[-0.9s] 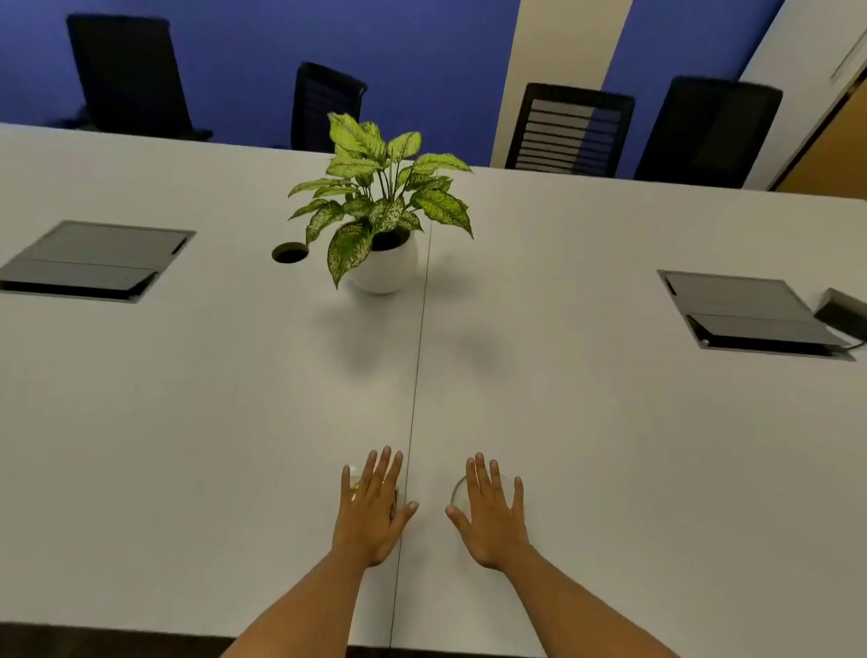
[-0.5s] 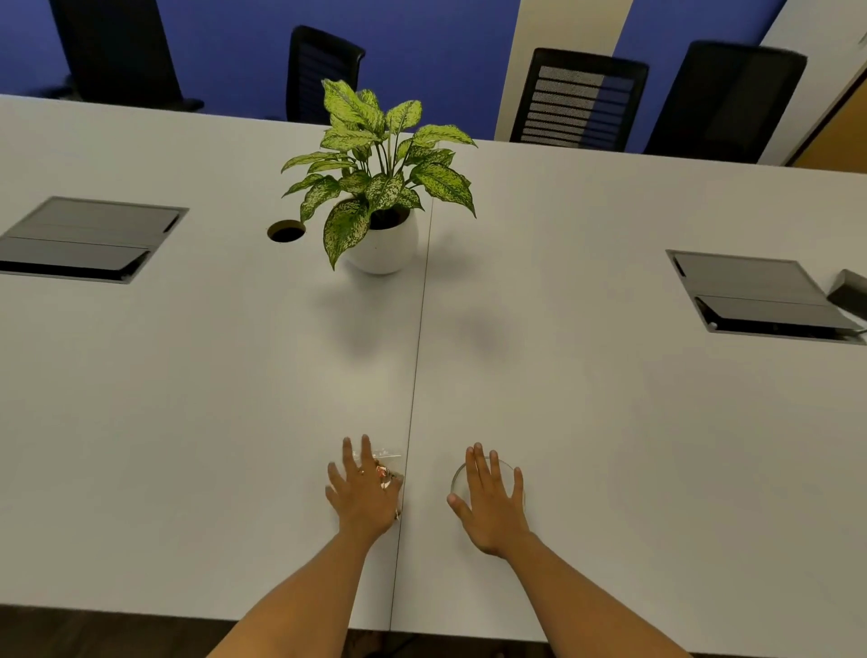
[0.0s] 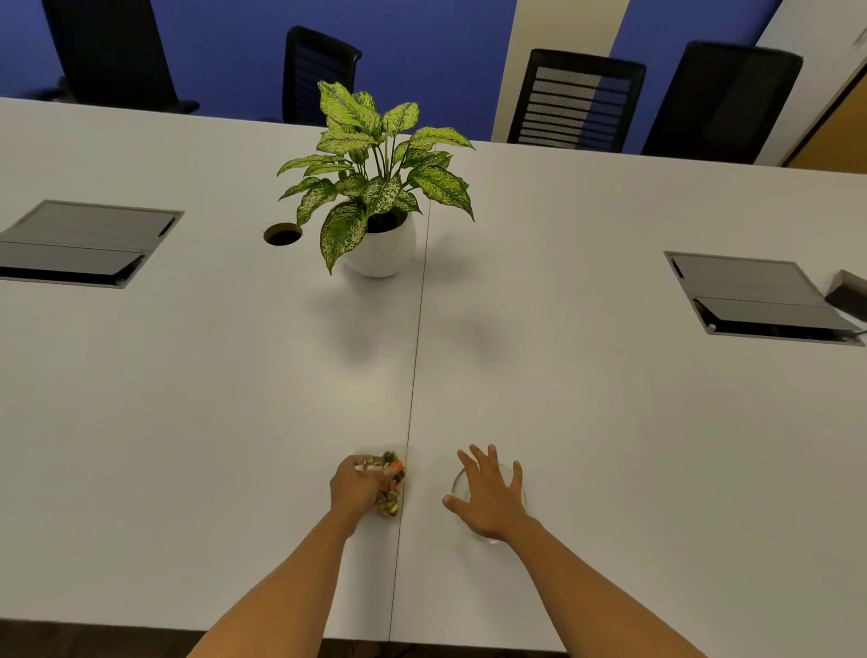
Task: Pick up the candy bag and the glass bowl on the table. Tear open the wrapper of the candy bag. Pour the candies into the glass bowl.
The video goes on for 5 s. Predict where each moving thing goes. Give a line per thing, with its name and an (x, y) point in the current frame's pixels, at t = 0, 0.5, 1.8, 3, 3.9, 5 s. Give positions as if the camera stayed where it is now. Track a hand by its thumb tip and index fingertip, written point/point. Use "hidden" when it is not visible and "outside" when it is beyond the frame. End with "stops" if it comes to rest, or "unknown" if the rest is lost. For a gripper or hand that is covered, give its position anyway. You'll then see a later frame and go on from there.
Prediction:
clear plastic candy bag: (382, 482) (430, 422) (470, 426) (479, 443) (489, 440) (476, 488)
gold and orange wrapped candies: (389, 483) (430, 430) (464, 452) (465, 470) (479, 424) (458, 483)
left hand: (393, 472)/(372, 462) (434, 416)/(427, 386) (471, 407)/(466, 418) (478, 419)/(486, 421) (461, 419)/(454, 419) (453, 459)/(465, 461)
right hand: (445, 491)/(461, 447) (455, 398)/(449, 401) (467, 392)/(472, 401) (475, 411)/(474, 418) (517, 406)/(519, 424) (502, 476)/(500, 465)

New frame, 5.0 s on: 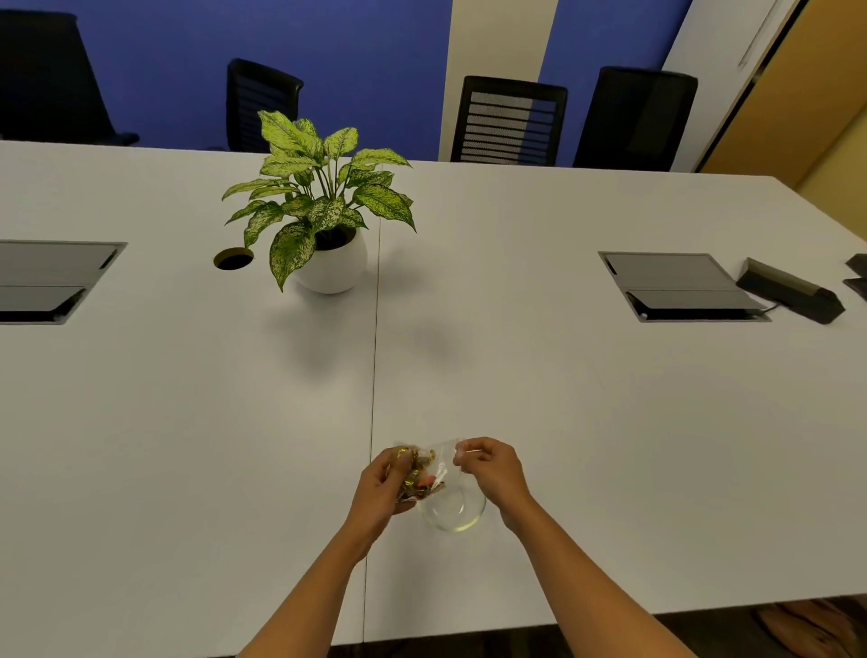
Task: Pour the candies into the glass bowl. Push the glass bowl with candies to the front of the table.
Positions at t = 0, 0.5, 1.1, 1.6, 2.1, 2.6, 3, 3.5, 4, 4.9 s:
clear plastic candy bag: (427, 469) (430, 480) (436, 471) (423, 464) (399, 472) (343, 506) (338, 491) (338, 491) (338, 491) hidden
small glass bowl: (454, 498) (454, 498) (454, 498) (454, 498) (454, 498) (454, 498) (449, 491) (450, 492) (461, 426) (451, 267)
gold and orange wrapped candies: (417, 475) (431, 487) (453, 502) (453, 502) (453, 502) (453, 502) (448, 494) (449, 494) (460, 429) (451, 272)
left hand: (408, 450)/(421, 451) (415, 457)/(421, 457) (420, 446)/(431, 447) (397, 443)/(413, 452) (376, 475)/(373, 478) (322, 516)/(317, 526) (371, 511)/(334, 469) (443, 536)/(423, 457) (456, 459)/(434, 401) (446, 288)/(431, 260)
right hand: (458, 462)/(455, 453) (461, 478)/(458, 475) (461, 471)/(459, 470) (447, 455)/(454, 453) (426, 444)/(424, 440) (442, 490)/(459, 442) (439, 537)/(469, 452) (454, 544)/(473, 447) (464, 468)/(487, 387) (455, 292)/(466, 248)

